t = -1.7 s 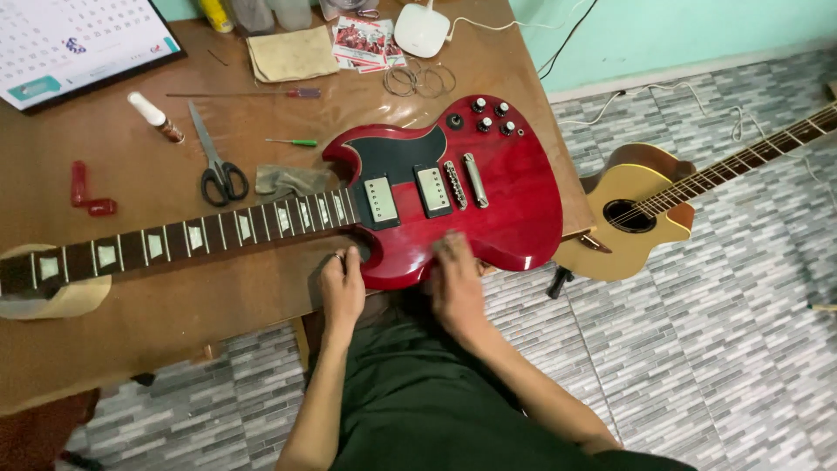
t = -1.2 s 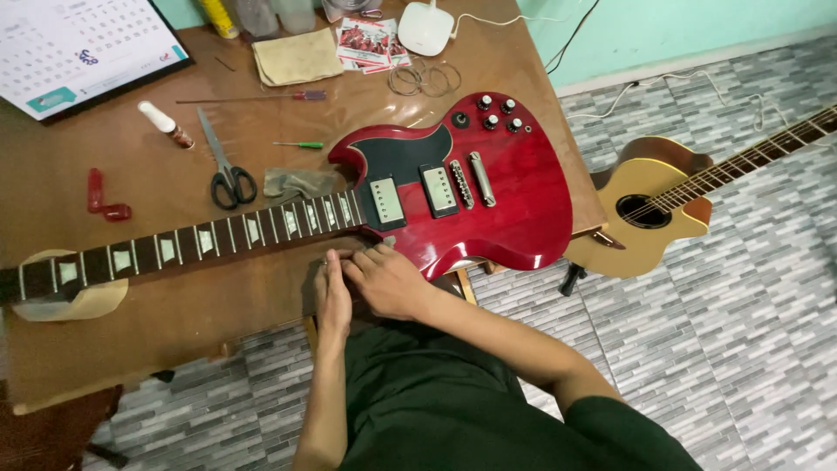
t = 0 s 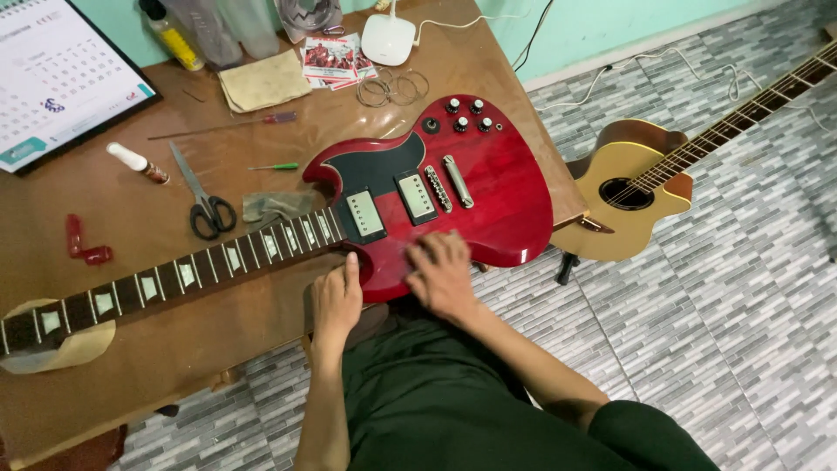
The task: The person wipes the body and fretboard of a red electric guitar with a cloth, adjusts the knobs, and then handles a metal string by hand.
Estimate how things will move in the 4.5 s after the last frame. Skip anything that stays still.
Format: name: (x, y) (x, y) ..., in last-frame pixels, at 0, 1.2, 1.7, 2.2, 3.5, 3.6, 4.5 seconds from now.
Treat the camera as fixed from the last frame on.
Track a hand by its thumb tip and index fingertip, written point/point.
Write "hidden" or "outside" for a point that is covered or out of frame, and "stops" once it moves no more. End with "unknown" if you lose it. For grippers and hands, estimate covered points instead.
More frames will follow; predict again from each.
small grey wiping cloth: (416, 251) (407, 265) (456, 235) (538, 163) (432, 100) (424, 112) (332, 143)
left hand: (350, 255)/(356, 295) (356, 248)/(363, 293) (360, 245)/(362, 291) (358, 245)/(359, 286) (362, 245)/(358, 286) (366, 244)/(360, 284) (371, 254)/(362, 276)
right hand: (402, 277)/(405, 244) (394, 278)/(408, 229) (420, 244)/(453, 214) (522, 159)/(554, 148) (444, 94)/(431, 99) (427, 108)/(414, 103) (346, 151)/(332, 147)

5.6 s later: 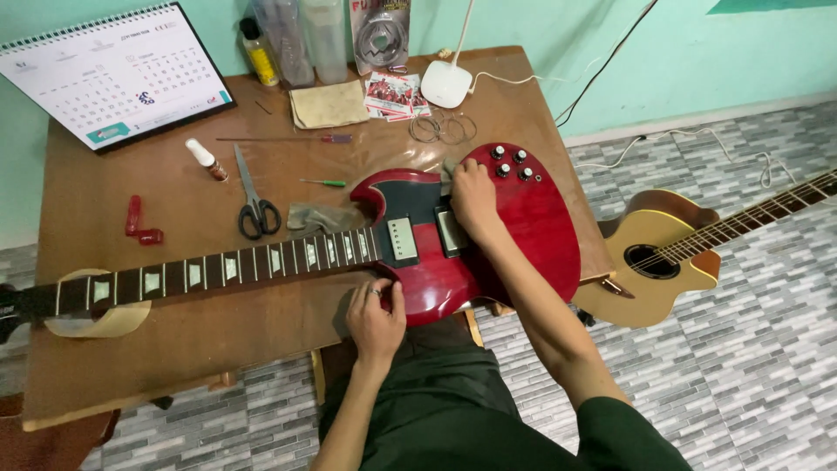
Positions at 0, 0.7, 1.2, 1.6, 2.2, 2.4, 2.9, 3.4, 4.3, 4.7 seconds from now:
small grey wiping cloth: (449, 169) (414, 181) (361, 194) (366, 194) (372, 223) (392, 245) (380, 271) (394, 293) (424, 267) (438, 255)
left hand: (398, 284)/(391, 284) (395, 288)/(393, 290) (391, 287)/(390, 289) (393, 287)/(393, 289) (394, 288)/(391, 286) (377, 295)/(372, 289) (376, 295)/(366, 286) (393, 285)/(395, 284) (400, 301)/(404, 288) (445, 273)/(432, 240)
right hand: (462, 187)/(458, 179) (432, 188)/(419, 176) (374, 193)/(363, 190) (371, 184)/(366, 186) (387, 213)/(379, 211) (406, 264)/(398, 260) (390, 293)/(389, 298) (418, 289)/(404, 276) (438, 295)/(431, 290) (446, 255)/(443, 238)

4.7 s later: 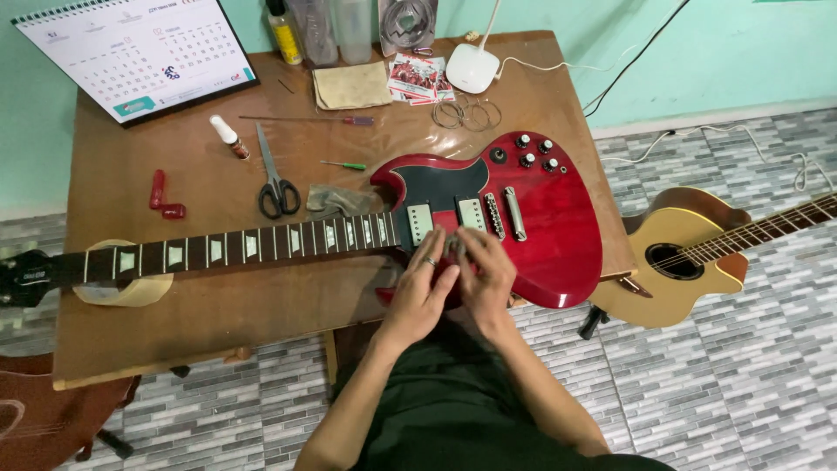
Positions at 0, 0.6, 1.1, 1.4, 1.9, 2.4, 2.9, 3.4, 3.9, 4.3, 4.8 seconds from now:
small grey wiping cloth: (451, 247) (427, 161) (408, 156) (438, 163) (489, 175) (475, 155) (438, 197) (447, 188) (532, 188) (518, 205) (512, 184)
left hand: (457, 267)/(445, 232) (438, 276)/(444, 267) (412, 273)/(422, 267) (409, 273)/(420, 271) (410, 275)/(419, 273) (410, 279)/(417, 275) (415, 277)/(418, 274) (417, 281)/(421, 278) stops
right hand: (459, 248)/(456, 230) (432, 158)/(420, 154) (408, 156)/(418, 154) (480, 144)/(478, 145) (503, 174)/(486, 169) (482, 155)/(483, 155) (445, 196)/(441, 198) (454, 194)/(448, 187) (533, 190)/(539, 173) (519, 233)/(523, 214) (513, 197)/(513, 189)

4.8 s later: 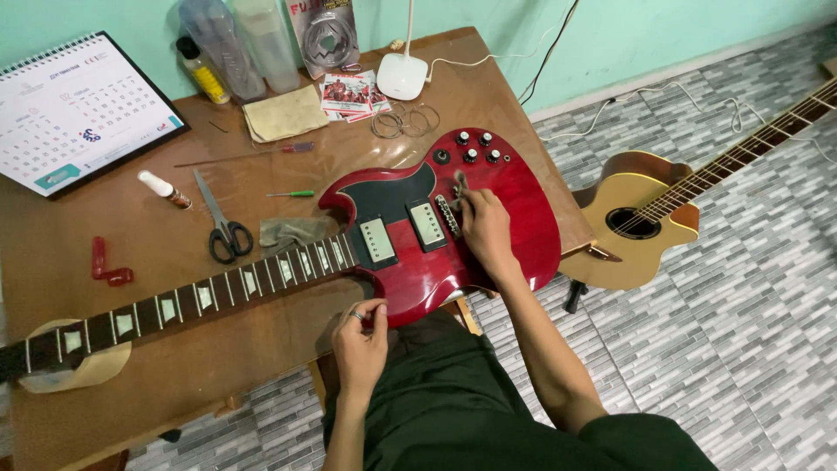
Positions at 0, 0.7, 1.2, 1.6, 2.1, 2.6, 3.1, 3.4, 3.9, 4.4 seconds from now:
small grey wiping cloth: (460, 188) (437, 257) (468, 267) (429, 283) (399, 296) (366, 310) (390, 313) (383, 283) (378, 314) (545, 286)
left hand: (382, 308)/(386, 304) (370, 302)/(371, 300) (344, 301)/(363, 306) (345, 302)/(362, 307) (332, 331)/(337, 310) (346, 303)/(352, 297) (340, 307)/(334, 305) (342, 306)/(338, 304) (399, 304)/(356, 288) (415, 302)/(381, 337)
right hand: (464, 201)/(462, 193) (428, 292)/(433, 267) (472, 282)/(474, 275) (433, 311)/(436, 278) (344, 315)/(350, 312) (377, 329)/(372, 305) (388, 362)/(396, 307) (350, 316)/(352, 311) (390, 339)/(381, 316) (509, 322)/(556, 283)

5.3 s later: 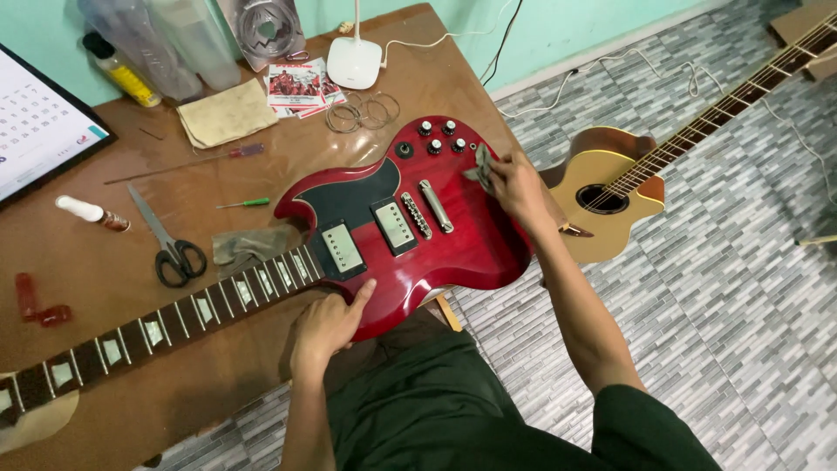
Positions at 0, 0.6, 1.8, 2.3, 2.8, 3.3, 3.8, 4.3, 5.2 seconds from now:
small grey wiping cloth: (483, 169) (511, 181) (362, 167) (264, 215) (373, 157) (471, 139) (520, 246) (527, 235) (185, 235)
left hand: (373, 284)/(353, 336) (374, 285)/(346, 334) (365, 284)/(347, 330) (372, 282)/(347, 319) (365, 286)/(343, 326) (363, 281)/(339, 323) (366, 285)/(341, 325) (337, 282)/(333, 309) (198, 233)/(213, 225)
right hand: (488, 174)/(485, 167) (518, 193)/(522, 199) (372, 170)/(359, 165) (274, 212)/(268, 208) (382, 149)/(371, 149) (479, 138)/(479, 133) (511, 264)/(521, 254) (523, 232)/(529, 240) (371, 357)/(381, 360)

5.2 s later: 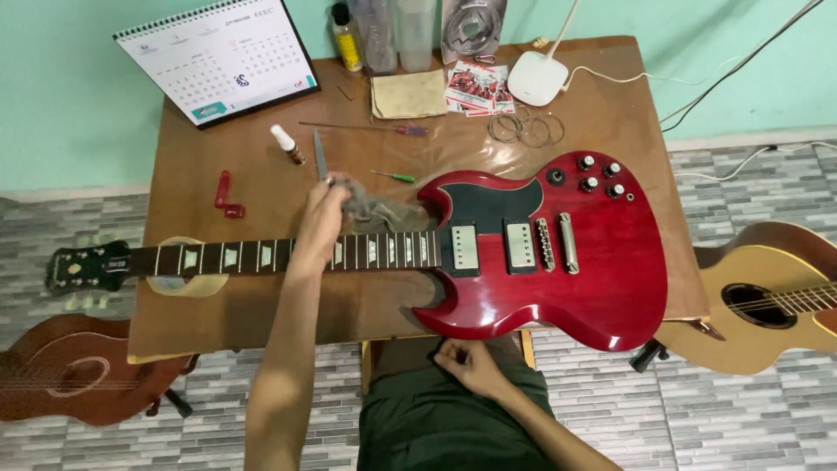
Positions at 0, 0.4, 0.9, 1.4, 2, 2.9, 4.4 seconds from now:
small grey wiping cloth: (353, 196) (391, 151) (377, 141) stops
small green screwdriver: (396, 177) (396, 177) (396, 177) (398, 144) (360, 181) (348, 135) (423, 114)
left hand: (345, 190)/(358, 188) (389, 136)/(379, 145) (371, 198)/(369, 188) (405, 195)/(404, 176) (364, 199)/(369, 188) (356, 135)/(359, 127) (446, 250)/(451, 248)
right hand: (435, 356)/(442, 362) (434, 348)/(444, 355) (436, 343)/(448, 352) (441, 340)/(451, 350) (437, 351)/(439, 351) (366, 143)/(363, 130) (553, 117)/(547, 124)

